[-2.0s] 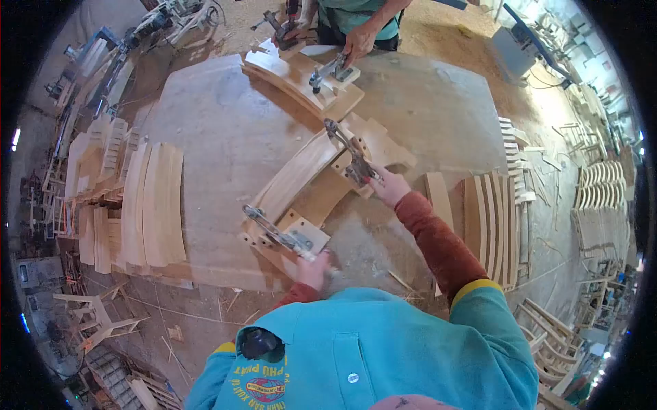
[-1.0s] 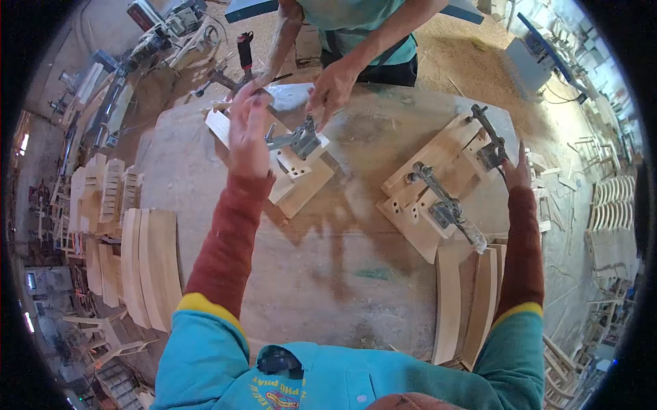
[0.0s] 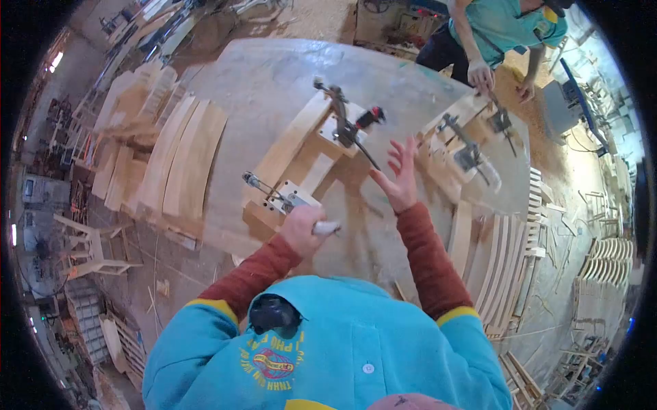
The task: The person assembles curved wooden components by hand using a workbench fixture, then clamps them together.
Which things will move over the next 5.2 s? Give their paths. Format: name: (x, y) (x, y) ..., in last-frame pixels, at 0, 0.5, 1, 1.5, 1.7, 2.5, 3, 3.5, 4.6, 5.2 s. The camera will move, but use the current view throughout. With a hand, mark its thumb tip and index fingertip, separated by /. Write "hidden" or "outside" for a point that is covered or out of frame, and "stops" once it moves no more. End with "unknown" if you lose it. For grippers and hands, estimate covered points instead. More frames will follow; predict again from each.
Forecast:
wooden clamp jig with red-black handle: (306, 164) (299, 229) (337, 249) (326, 247) (326, 243) (349, 235) (343, 239) (343, 239) (351, 240) (364, 247)
curved wooden slat: (285, 146) (294, 204) (363, 215) (269, 137) (197, 149) (188, 149) (193, 154) stops
curved wooden slat: (460, 241) (460, 241) (460, 241) (460, 241) (460, 241) (460, 241) (453, 245) (479, 230) (371, 186) (374, 221)
left hand: (330, 231)/(321, 225) (264, 291)/(240, 264) (308, 213)/(321, 190) (235, 180)/(228, 154) (185, 180)/(167, 166) (177, 180)/(163, 167) (231, 230)/(229, 210) (276, 253)/(290, 228) (353, 175)/(366, 166) (361, 211)/(371, 206)
right hand: (377, 168)/(406, 137) (356, 253)/(354, 252) (381, 299)/(378, 293) (387, 297)/(392, 285) (388, 296)/(394, 283) (441, 280)/(459, 274) (434, 276)/(454, 269) (453, 306)/(491, 286) (400, 301)/(413, 294) (397, 302)/(410, 297)

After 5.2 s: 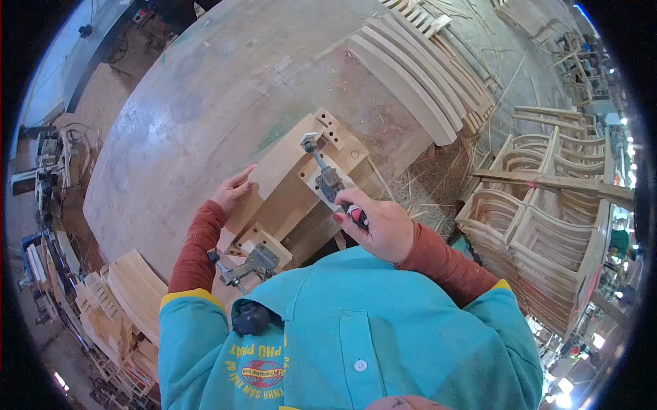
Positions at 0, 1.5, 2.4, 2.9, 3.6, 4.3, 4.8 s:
wooden clamp jig with red-black handle: (295, 195) (290, 196) (289, 197) (273, 183) (277, 31) (305, 13) (305, 13)
curved wooden slat: (273, 171) (265, 178) (270, 174) (247, 166) (262, 14) outside outside
left hand: (251, 184)/(256, 168) (180, 265)/(203, 251) (274, 278)/(281, 280) (274, 254)/(279, 259) (223, 133)/(212, 125) (250, 256)/(215, 277) (245, 256)/(213, 276)
right hand: (340, 224)/(346, 204) (343, 220)/(340, 188) (340, 217)/(336, 181) (324, 191)/(320, 157) outside (374, 131)/(379, 118) (392, 141)/(395, 137)

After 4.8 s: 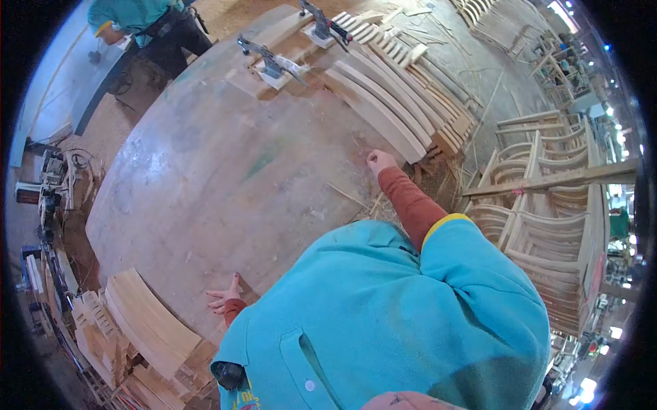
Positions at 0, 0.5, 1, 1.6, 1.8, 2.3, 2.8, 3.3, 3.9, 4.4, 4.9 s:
right hand: (367, 163)/(370, 158) (352, 149)/(351, 135) (363, 201)/(366, 188) (405, 190)/(405, 188) (348, 127)/(346, 115) (317, 99)/(325, 86) (314, 104)/(311, 98) (309, 131)/(311, 112) (416, 223)/(421, 220) (317, 121)/(320, 104) (303, 139)/(306, 121)

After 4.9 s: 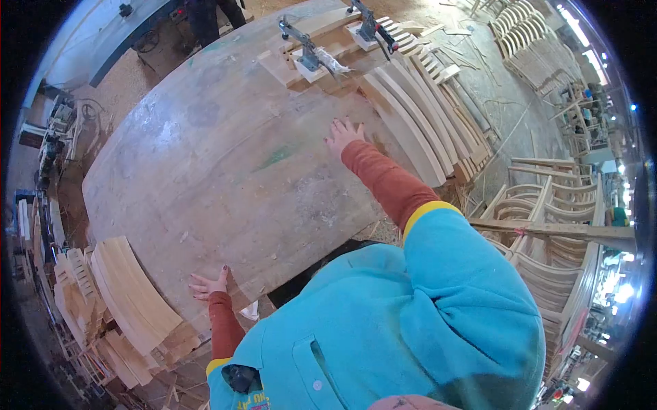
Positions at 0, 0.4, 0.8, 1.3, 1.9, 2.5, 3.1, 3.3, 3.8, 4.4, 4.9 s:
right hand: (328, 140)/(334, 123) (397, 186)/(409, 169) (411, 199)/(413, 186) (397, 188)/(409, 169) (388, 221)/(385, 219) (411, 263)/(400, 265) (409, 258)/(402, 252) (420, 275)/(417, 268) (418, 275)/(415, 269) (416, 277)/(413, 272) (414, 279)/(412, 274)

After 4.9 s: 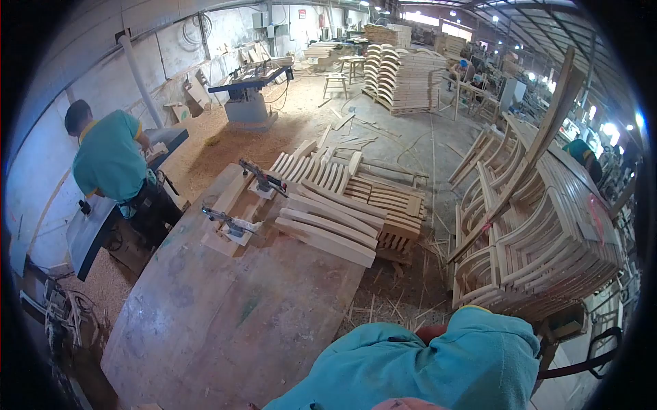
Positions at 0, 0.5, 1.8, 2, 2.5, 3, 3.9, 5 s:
wooden clamp jig with two white-wrapped handles: (156, 152) (156, 152) (156, 152) (156, 152) (156, 152) (160, 310) (182, 351) (178, 350)
curved wooden slat: hidden hidden (160, 317) (160, 317) (160, 317) (161, 318) (191, 365) (196, 363)
right hand: (406, 336)/(404, 334) (404, 337)/(402, 336) (227, 288)/(214, 278) (188, 260)/(181, 249) (168, 233)/(176, 233) (150, 253)/(149, 237) (221, 309)/(220, 308) (180, 287)/(189, 294)

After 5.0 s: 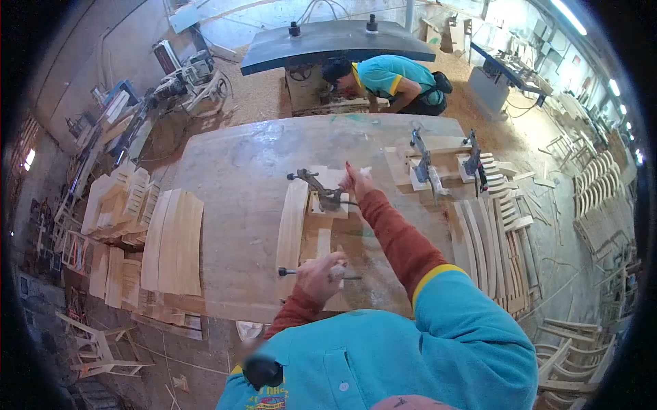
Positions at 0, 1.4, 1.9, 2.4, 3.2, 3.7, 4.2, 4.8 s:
wooden clamp jig with two white-wrapped handles: (318, 231) (349, 272) (337, 273) stops
curved wooden slat: (292, 231) (346, 248) (332, 246) (362, 201) (440, 267) stops
curved wooden slat: (463, 244) (463, 244) (463, 244) (463, 244) (463, 244) (465, 258) (459, 236) (342, 249)
left hand: (341, 270)/(343, 260) (297, 288)/(294, 259) (289, 292)/(286, 265) (289, 289)/(282, 264) (280, 277)/(270, 254) (280, 277)/(272, 252) (288, 283)/(279, 259) (329, 244)/(330, 219)
right hand: (346, 166)/(346, 178) (379, 305)/(386, 306) (313, 244)/(303, 222) (346, 201)/(326, 181) (468, 266)/(477, 252) (458, 275)/(467, 264) (465, 263)/(474, 239) (386, 253)/(362, 232)

